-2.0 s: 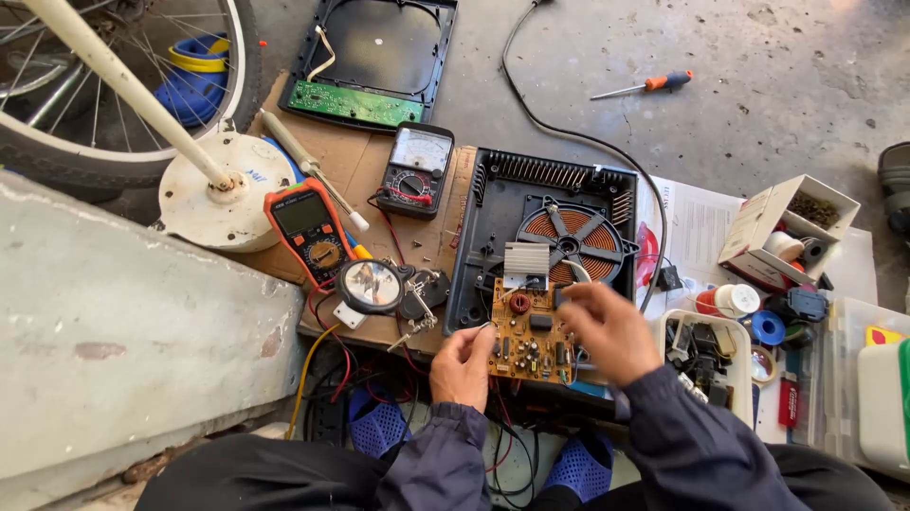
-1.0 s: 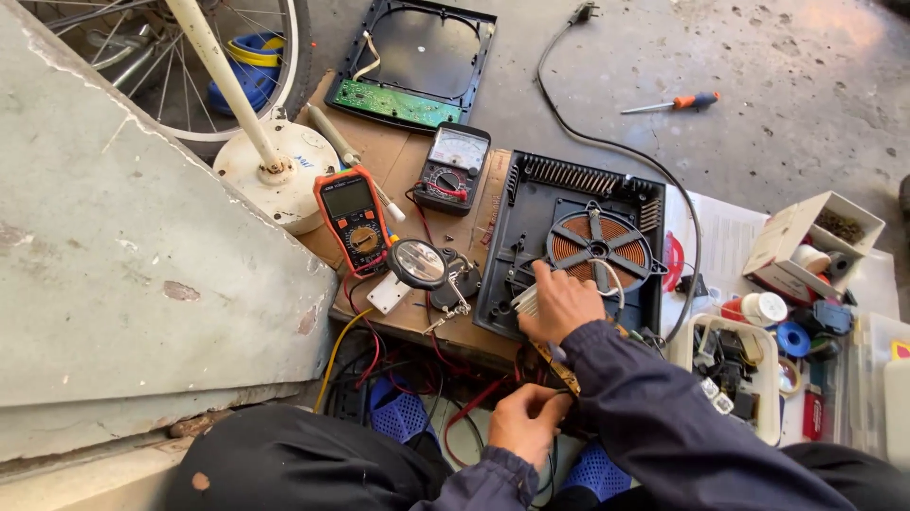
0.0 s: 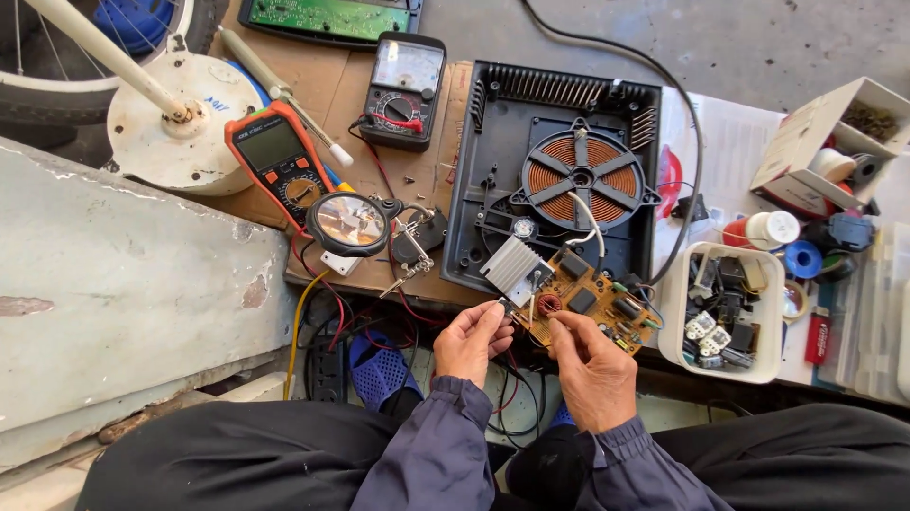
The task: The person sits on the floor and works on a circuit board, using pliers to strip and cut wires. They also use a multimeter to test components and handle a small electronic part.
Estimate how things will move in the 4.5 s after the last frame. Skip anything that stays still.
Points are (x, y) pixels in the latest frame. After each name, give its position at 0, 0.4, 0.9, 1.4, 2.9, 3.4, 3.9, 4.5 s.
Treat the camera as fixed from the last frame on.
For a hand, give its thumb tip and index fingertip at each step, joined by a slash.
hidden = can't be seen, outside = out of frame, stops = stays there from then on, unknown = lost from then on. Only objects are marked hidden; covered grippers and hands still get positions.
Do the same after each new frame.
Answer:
small black electronic part with metal legs: (508, 308) (511, 311) (518, 311) (518, 310) (538, 326) (539, 399) (500, 412) (503, 397)
left hand: (498, 309)/(499, 307) (504, 309)/(507, 316) (509, 308)/(512, 315) (511, 307)/(513, 312) (526, 329)/(528, 324) (530, 395)/(535, 385) (512, 407)/(512, 408) (514, 391)/(518, 394)
right hand: (552, 330)/(551, 318) (530, 327)/(541, 328) (538, 329)/(545, 336) (540, 329)/(544, 340) (561, 343)/(554, 336) (550, 404)/(542, 403) (531, 417)/(527, 423) (531, 393)/(532, 403)

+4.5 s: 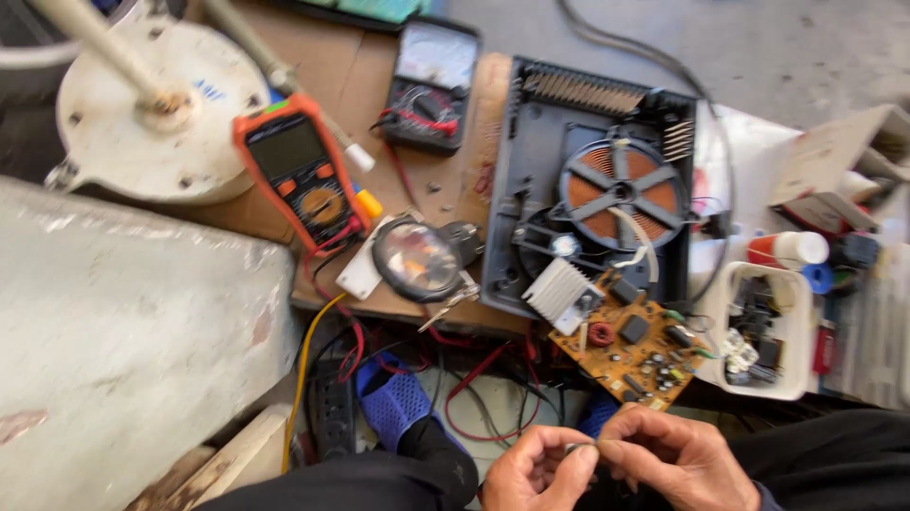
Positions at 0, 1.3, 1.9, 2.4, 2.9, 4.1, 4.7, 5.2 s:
small black electronic part with metal legs: (576, 449) hidden hidden hidden hidden hidden (702, 355) (527, 359)
right hand: (607, 443)/(606, 454) outside outside outside outside (814, 387)/(819, 351) (873, 406)/(842, 387) outside

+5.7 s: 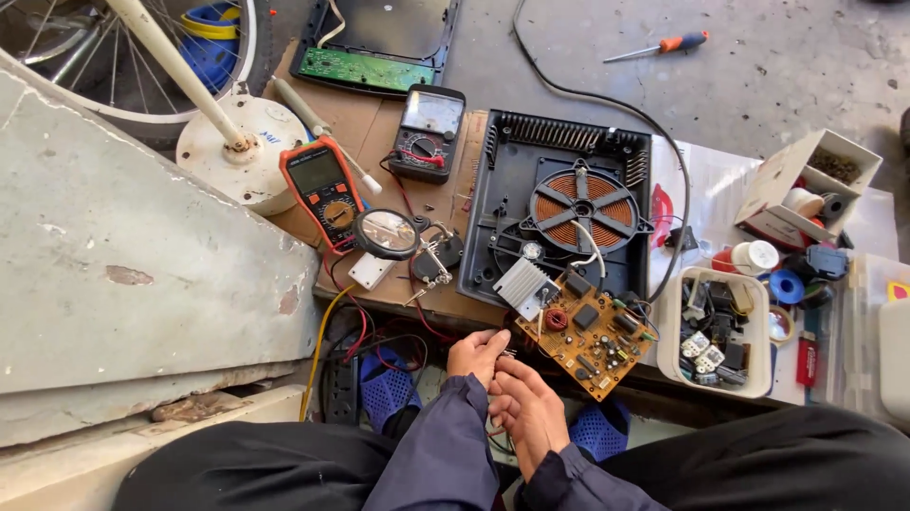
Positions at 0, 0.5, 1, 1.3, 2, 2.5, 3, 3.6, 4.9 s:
small black electronic part with metal legs: (505, 351) hidden hidden hidden hidden (459, 342) (464, 343) stops
red-handled needle-nose pliers: hidden hidden hidden (474, 417) (562, 372) (508, 391) stops
left hand: (508, 334)/(500, 335) (496, 352)/(490, 360) (498, 382)/(494, 394) (482, 438)/(489, 439) (455, 346)/(464, 328) (458, 349)/(461, 333) (461, 350)/(464, 335) stops
right hand: (502, 374)/(500, 361) (482, 313)/(490, 319) (489, 303)/(486, 302) (483, 334)/(477, 320) (536, 379)/(522, 411) (502, 412)/(506, 383) (505, 411)/(507, 377) (506, 411)/(508, 377) (492, 418)/(478, 409)

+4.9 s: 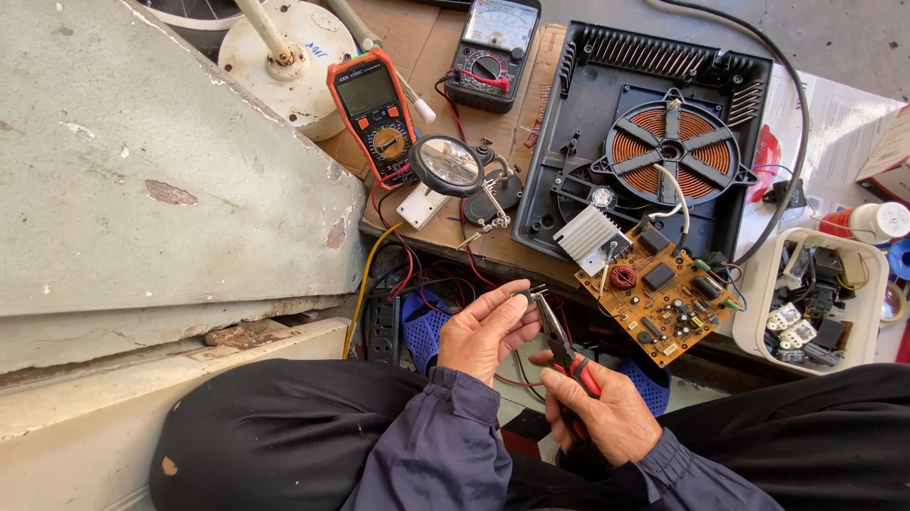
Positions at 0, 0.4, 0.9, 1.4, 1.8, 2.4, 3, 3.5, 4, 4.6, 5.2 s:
right hand: (546, 374)/(529, 362) (549, 369)/(541, 365) (553, 374)/(540, 376) (560, 371)/(552, 348) (564, 370)/(567, 330) (564, 367)/(569, 326) (571, 366)/(572, 317) (569, 368)/(572, 322) (568, 367)/(569, 326) (591, 373)/(581, 325) (570, 366)/(568, 345)

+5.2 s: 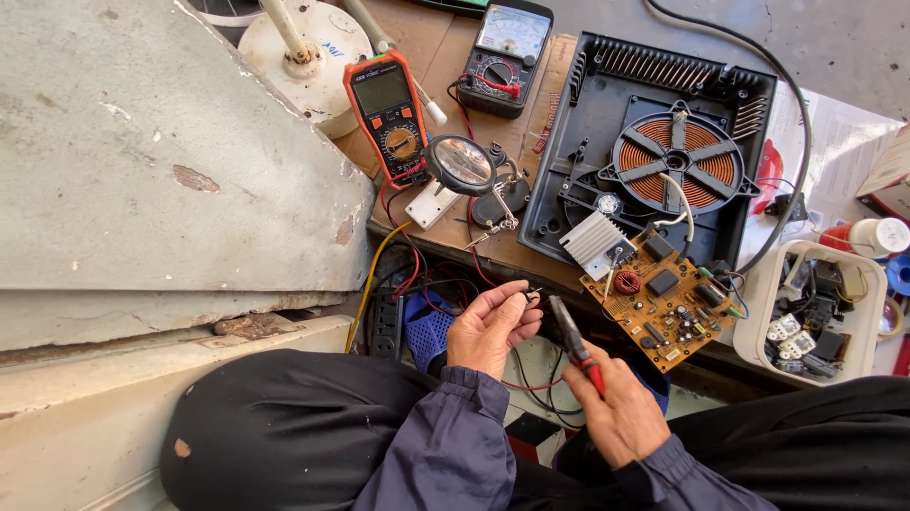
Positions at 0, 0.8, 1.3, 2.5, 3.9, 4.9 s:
small black electronic part with metal legs: (530, 295) (565, 315) (563, 316) (533, 307) stops
red-handled needle-nose pliers: (579, 353) (639, 301) (633, 297) (578, 376) (567, 376) (568, 373)
left hand: (522, 300)/(526, 287) (559, 323)/(557, 289) (553, 313)/(553, 296) (526, 295)/(528, 289) stops
right hand: (570, 367)/(569, 348) (598, 316)/(597, 294) (584, 322)/(594, 294) (569, 393)/(567, 376) (560, 389)/(535, 405) (559, 392)/(538, 396)

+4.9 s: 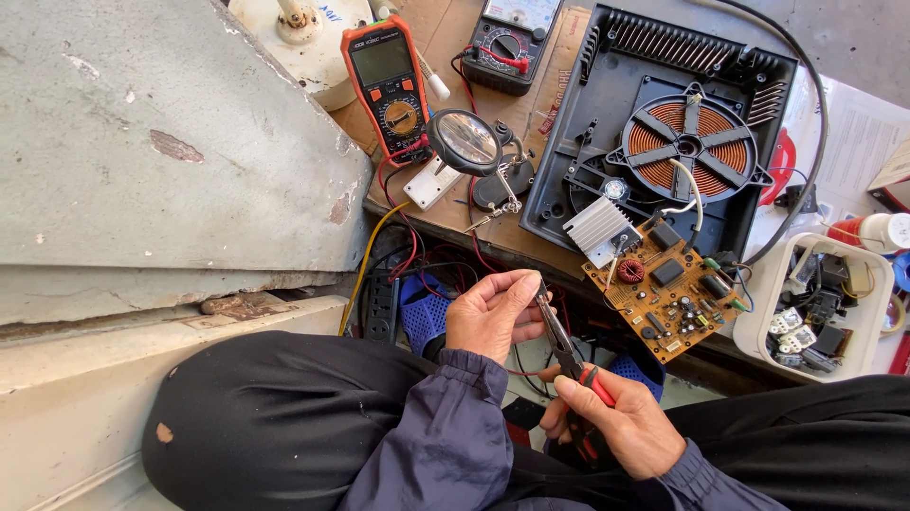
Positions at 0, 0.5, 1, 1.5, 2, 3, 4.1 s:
small black electronic part with metal legs: (542, 288) (542, 293) (543, 294) (543, 296) (540, 295) (558, 296) (567, 293)
red-handled needle-nose pliers: (572, 361) (576, 360) (577, 362) (577, 361) (576, 360) (590, 359) (587, 360)
left hand: (535, 281)/(535, 279) (533, 282)/(532, 280) (536, 283)/(535, 283) (537, 284)/(534, 286) (534, 283)/(531, 285) (553, 306)/(562, 286) (557, 298)/(566, 284)
right hand: (562, 380)/(539, 383) (562, 377)/(553, 364) (564, 379)/(561, 360) (564, 380)/(560, 363) (560, 377)/(559, 348) (574, 374)/(558, 387) (577, 375)/(550, 392)

